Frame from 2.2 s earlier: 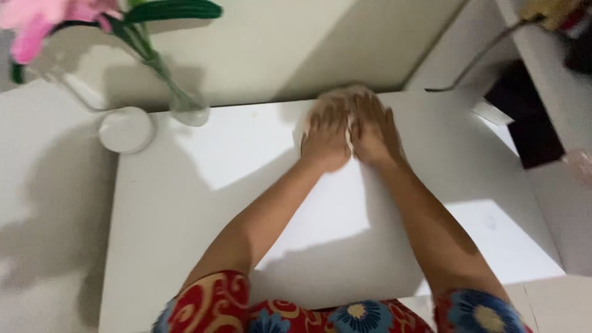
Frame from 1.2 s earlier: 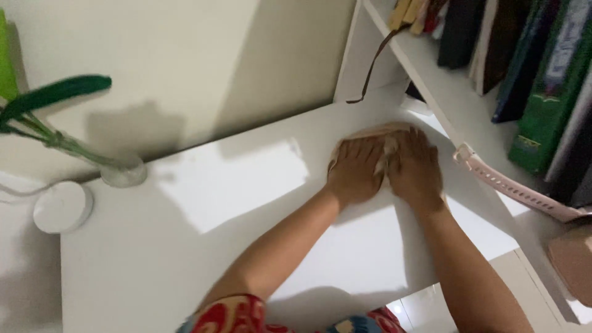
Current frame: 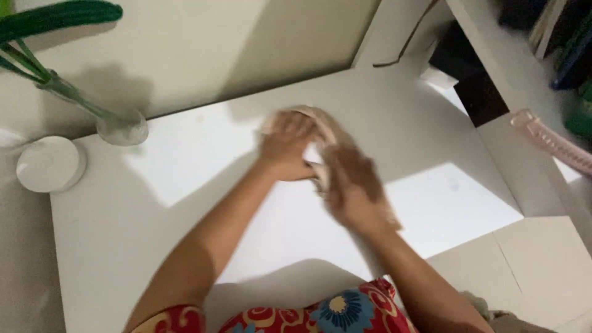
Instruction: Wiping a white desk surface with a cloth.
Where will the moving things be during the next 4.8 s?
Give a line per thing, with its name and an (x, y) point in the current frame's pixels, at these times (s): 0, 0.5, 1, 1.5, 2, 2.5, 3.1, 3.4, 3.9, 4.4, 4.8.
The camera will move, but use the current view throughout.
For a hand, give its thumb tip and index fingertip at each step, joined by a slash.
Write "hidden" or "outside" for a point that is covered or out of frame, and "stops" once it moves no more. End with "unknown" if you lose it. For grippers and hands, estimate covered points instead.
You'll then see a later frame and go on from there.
beige cloth: (322, 153) (366, 185) (225, 156) (227, 195) (225, 202) (229, 200) (271, 148) (300, 130) (154, 129) (317, 101) (176, 143)
left hand: (316, 178)/(314, 130) (363, 219)/(363, 182) (230, 193)/(213, 156) (249, 233)/(216, 178) (235, 227)/(215, 192) (243, 225)/(228, 196) (278, 168)/(266, 139) (300, 146)/(290, 113) (169, 145)/(144, 122) (311, 125)/(301, 93) (187, 159)/(167, 136)
right hand: (332, 180)/(335, 156) (381, 173)/(379, 146) (237, 163)/(225, 136) (246, 210)/(223, 175) (238, 217)/(215, 178) (244, 212)/(226, 175) (276, 155)/(269, 121) (300, 135)/(302, 96) (164, 127)/(145, 94) (318, 98)/(330, 70) (181, 141)/(172, 110)

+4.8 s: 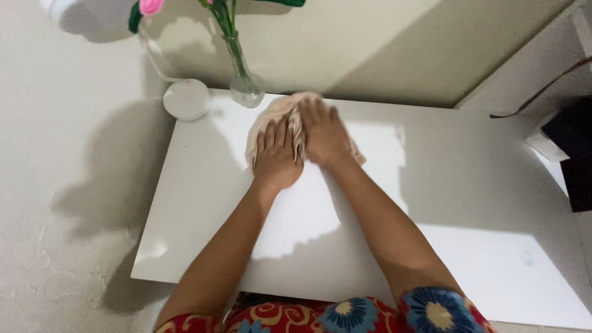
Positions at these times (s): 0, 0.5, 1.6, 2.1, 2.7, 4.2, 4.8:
beige cloth: (294, 130) (243, 169) (244, 233) (300, 231) (325, 201) (278, 196) (456, 142)
left hand: (300, 146)/(289, 121) (262, 199)/(242, 165) (268, 261)/(242, 228) (314, 275)/(294, 211) (324, 236)/(321, 207) (287, 230)/(277, 184) (437, 167)/(437, 136)
right hand: (299, 129)/(301, 101) (257, 174)/(243, 142) (242, 246)/(227, 207) (317, 242)/(303, 208) (328, 206)/(323, 172) (285, 214)/(281, 175) (458, 135)/(479, 124)

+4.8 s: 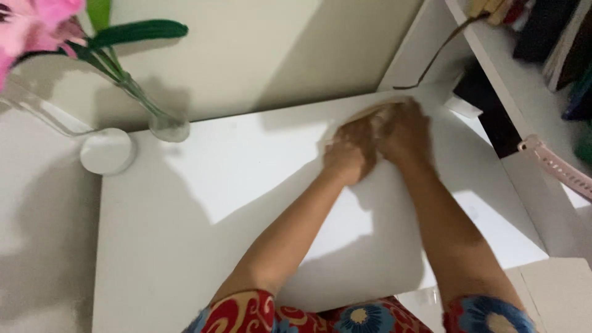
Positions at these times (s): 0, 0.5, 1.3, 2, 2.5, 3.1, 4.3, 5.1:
beige cloth: (377, 127) (228, 150) (405, 220) (316, 136) (237, 160) (414, 126) (336, 257) (418, 181)
left hand: (367, 154)/(361, 124) (248, 177)/(228, 157) (385, 258)/(391, 224) (319, 161)/(308, 133) (239, 183)/(223, 155) (416, 154)/(408, 120) (322, 313)/(331, 244) (411, 212)/(418, 203)
right hand: (377, 121)/(393, 106) (236, 149)/(232, 123) (415, 232)/(430, 198) (321, 137)/(326, 118) (245, 171)/(240, 138) (408, 134)/(419, 107) (352, 258)/(340, 224) (415, 179)/(427, 166)

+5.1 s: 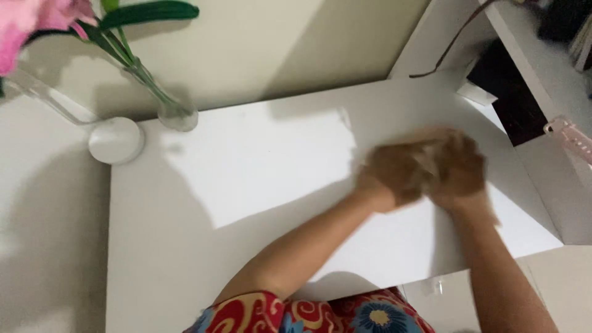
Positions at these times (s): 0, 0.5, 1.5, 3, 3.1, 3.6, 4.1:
beige cloth: (426, 165) (224, 146) (230, 139) (373, 166) (354, 169) (436, 138) (443, 157)
left hand: (418, 195)/(425, 187) (247, 170)/(225, 140) (240, 174)/(222, 145) (369, 199)/(365, 173) (359, 199)/(352, 182) (424, 157)/(422, 142) (439, 179)/(437, 162)
right hand: (422, 162)/(434, 150) (231, 145)/(225, 117) (234, 140)/(240, 109) (369, 160)/(380, 128) (365, 163)/(367, 134) (438, 146)/(462, 124) (454, 161)/(468, 145)

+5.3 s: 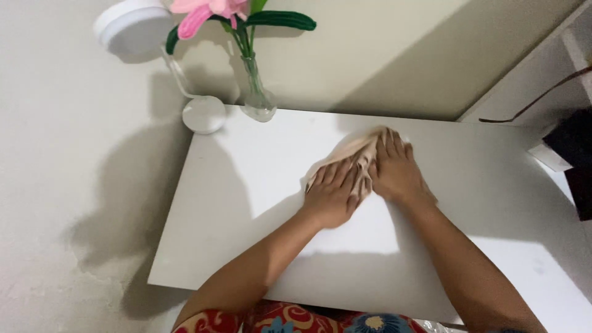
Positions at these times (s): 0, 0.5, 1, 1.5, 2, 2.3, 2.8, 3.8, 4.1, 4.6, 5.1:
beige cloth: (364, 162) (308, 149) (308, 157) (224, 178) (380, 163) (305, 239) (355, 211) (333, 162) (296, 169) (326, 160) (488, 181)
left hand: (355, 197)/(352, 167) (327, 181)/(310, 155) (321, 188)/(306, 160) (250, 205)/(223, 180) (385, 198)/(381, 158) (313, 281)/(310, 235) (369, 259)/(360, 208) (345, 193)/(329, 159) (321, 202)/(302, 168) (339, 194)/(326, 158) (485, 199)/(489, 172)
right hand: (365, 161)/(377, 132) (316, 154)/(316, 124) (320, 158)/(319, 134) (223, 182)/(231, 146) (383, 160)/(396, 131) (304, 255)/(303, 218) (360, 222)/(360, 187) (334, 159)/(338, 132) (302, 171)/(295, 145) (324, 164)/(321, 138) (492, 172)/(514, 153)

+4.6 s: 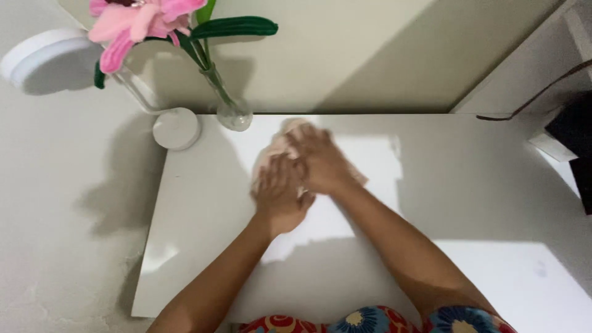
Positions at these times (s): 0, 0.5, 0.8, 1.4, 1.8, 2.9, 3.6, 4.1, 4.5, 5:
beige cloth: (294, 157) (460, 158) (441, 164) (401, 131) (279, 178) (472, 217) (292, 170) (280, 176) (214, 203) (146, 258)
left hand: (311, 190)/(295, 155) (458, 177)/(461, 149) (427, 189)/(429, 154) (392, 163)/(391, 130) (303, 207)/(276, 179) (453, 240)/(459, 211) (301, 208)/(290, 179) (293, 201)/(277, 172) (227, 228)/(201, 198) (181, 280)/(151, 260)
right hand: (292, 162)/(287, 135) (464, 148)/(484, 126) (446, 164)/(469, 134) (399, 132)/(421, 103) (279, 189)/(267, 160) (471, 212)/(478, 192) (298, 169)/(299, 136) (286, 174)/(282, 144) (220, 204)/(209, 173) (155, 266)/(120, 238)

